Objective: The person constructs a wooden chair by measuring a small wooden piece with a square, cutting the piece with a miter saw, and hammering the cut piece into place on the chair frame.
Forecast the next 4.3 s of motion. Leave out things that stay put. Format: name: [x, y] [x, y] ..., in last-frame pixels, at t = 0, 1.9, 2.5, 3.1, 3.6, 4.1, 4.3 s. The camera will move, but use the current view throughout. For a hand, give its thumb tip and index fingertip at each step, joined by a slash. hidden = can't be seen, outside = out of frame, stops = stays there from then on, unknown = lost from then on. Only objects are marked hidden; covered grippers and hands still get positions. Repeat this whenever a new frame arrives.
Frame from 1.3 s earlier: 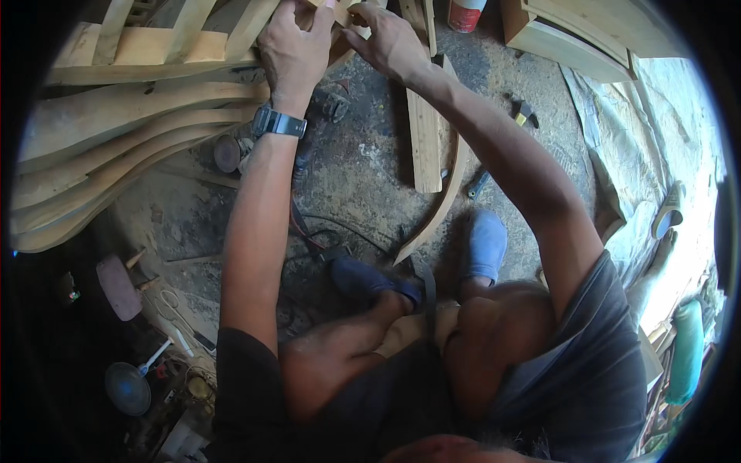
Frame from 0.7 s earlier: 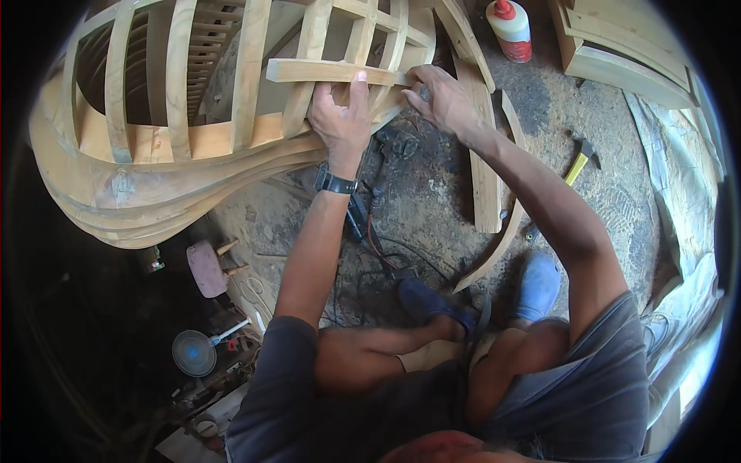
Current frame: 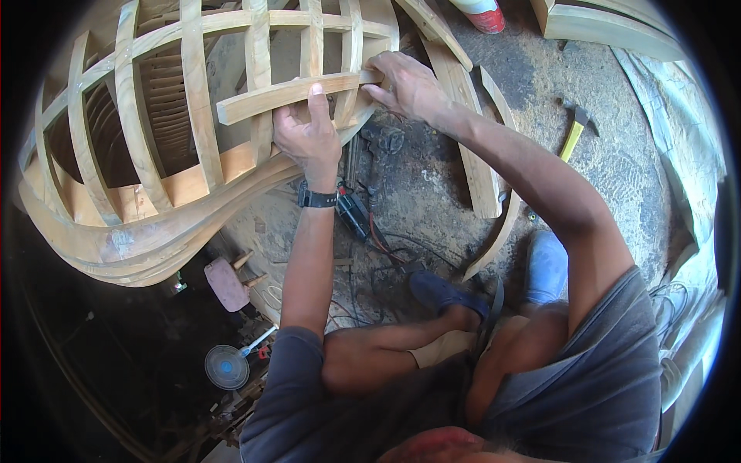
short curved wooden strip: [296, 91] hidden hidden hidden hidden [335, 45] hidden
left hand: [315, 86]/[296, 82] [326, 65]/[296, 48] [330, 67]/[305, 56] [325, 98]/[301, 72] [325, 123]/[298, 93] [326, 82]/[294, 60] [321, 73]/[292, 49]
right hand: [368, 87]/[372, 65] [392, 112]/[398, 94] [368, 65]/[370, 54] [373, 62]/[380, 52] [373, 66]/[381, 53] [378, 69]/[391, 54] [372, 62]/[380, 49]

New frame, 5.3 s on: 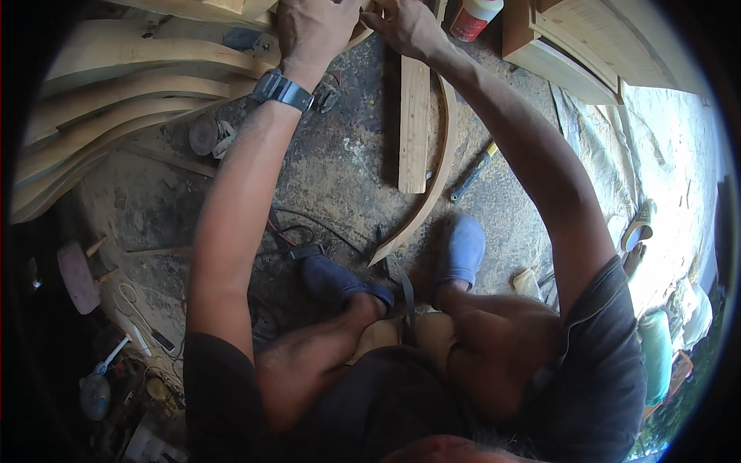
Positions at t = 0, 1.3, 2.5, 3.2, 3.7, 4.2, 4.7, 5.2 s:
right hand: [366, 13]/[377, 11] [347, 35]/[362, 16] [359, 49]/[372, 33] [342, 207]/[334, 196] [298, 234]/[295, 221] [293, 245]/[288, 238] [276, 253]/[282, 242] [304, 241]/[304, 227]

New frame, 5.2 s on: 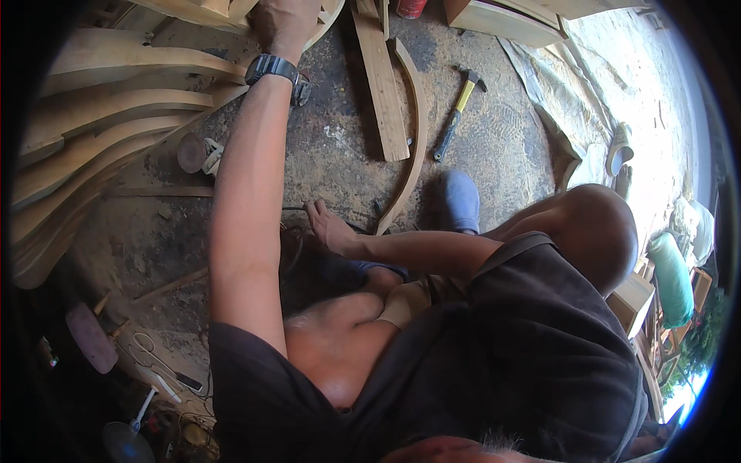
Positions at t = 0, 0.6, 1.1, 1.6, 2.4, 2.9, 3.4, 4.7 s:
metal try square: hidden hidden [409, 120] [405, 105] [384, 33] [337, 21] [317, 13] [318, 7]
right hand: [308, 236]/[304, 223] [339, 229]/[341, 224] [421, 77]/[428, 70] [434, 63]/[427, 67] outside outside outside outside

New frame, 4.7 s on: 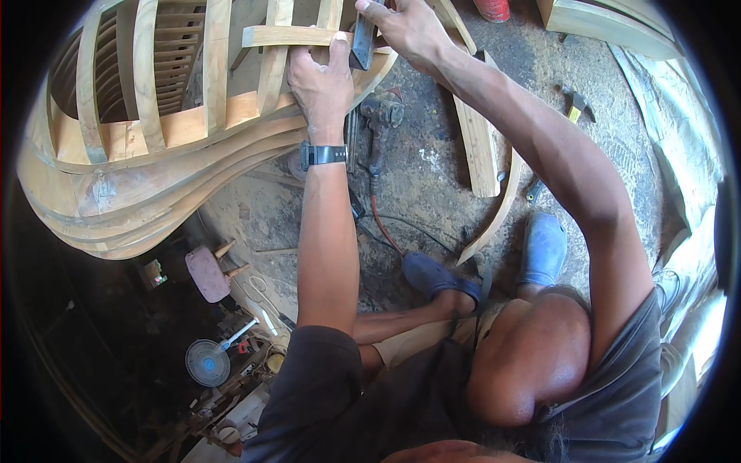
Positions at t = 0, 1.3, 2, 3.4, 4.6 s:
left hand: [343, 35]/[312, 31] [348, 34]/[323, 35] [339, 80]/[351, 65] [309, 51]/[364, 29] [319, 41]/[342, 18]
right hand: [359, 3]/[369, 6] [359, 32]/[363, 8] [360, 25]/outside [370, 20]/[366, 4] [378, 16]/[377, 5]

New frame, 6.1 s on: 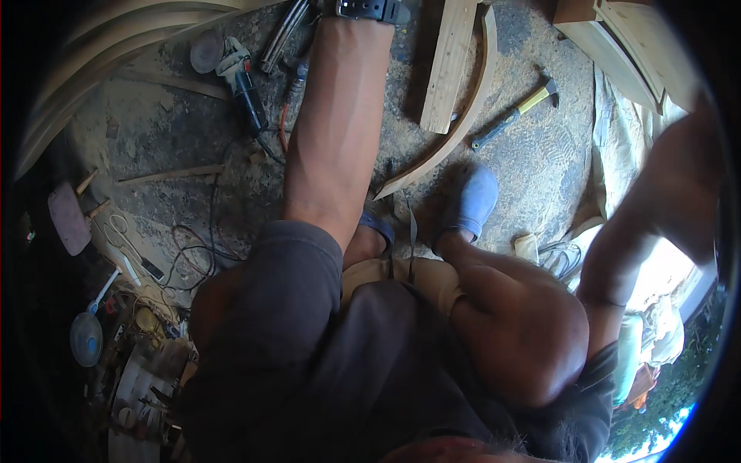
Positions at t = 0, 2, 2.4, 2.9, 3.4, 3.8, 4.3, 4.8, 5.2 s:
right hand: [590, 65]/[583, 39] outside outside outside outside outside outside outside outside

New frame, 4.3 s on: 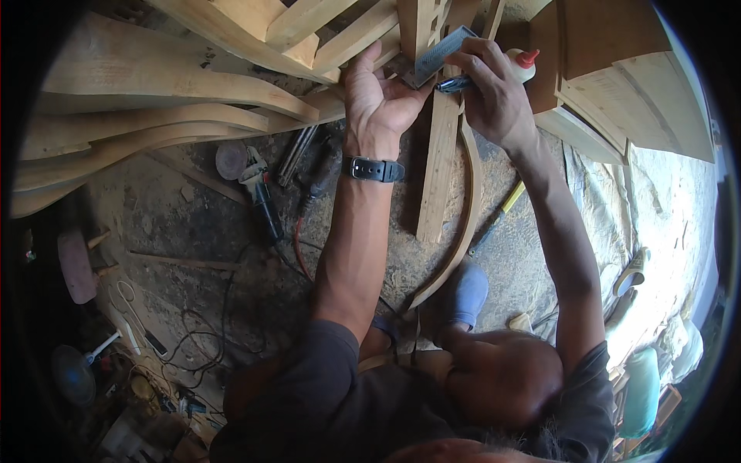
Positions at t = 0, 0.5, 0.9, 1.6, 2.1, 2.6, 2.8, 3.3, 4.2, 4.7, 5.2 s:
short curved wooden strip: [416, 21] [408, 16] [407, 16] [408, 31] [407, 44] [451, 70] hidden hidden hidden hidden hidden
metal try square: [431, 63] [424, 69] [438, 85] [497, 200] [450, 216] stops
dark blue pen: [456, 84] [437, 81] [464, 95] [530, 238] [446, 95] [444, 84] [463, 75] hidden hidden hidden hidden
left hand: [374, 36]/[399, 36] [370, 35]/[394, 37] [369, 36]/[400, 44] [368, 37]/[391, 44] [368, 34]/[393, 41] [363, 32]/[389, 33] [383, 50]/[405, 61] [439, 37]/[419, 16] [428, 31]/[395, 20] [405, 39]/[392, 21] [418, 41]/[388, 22]
right hand: [468, 82]/[449, 54] [448, 66]/[433, 40] [471, 78]/[462, 52] [531, 223]/[534, 212] [430, 97]/[439, 67] [415, 70]/[419, 56] [441, 62]/[443, 54] [418, 47]/[433, 36] [423, 64]/[431, 46] [405, 75]/[413, 63] [418, 76]/[422, 54]

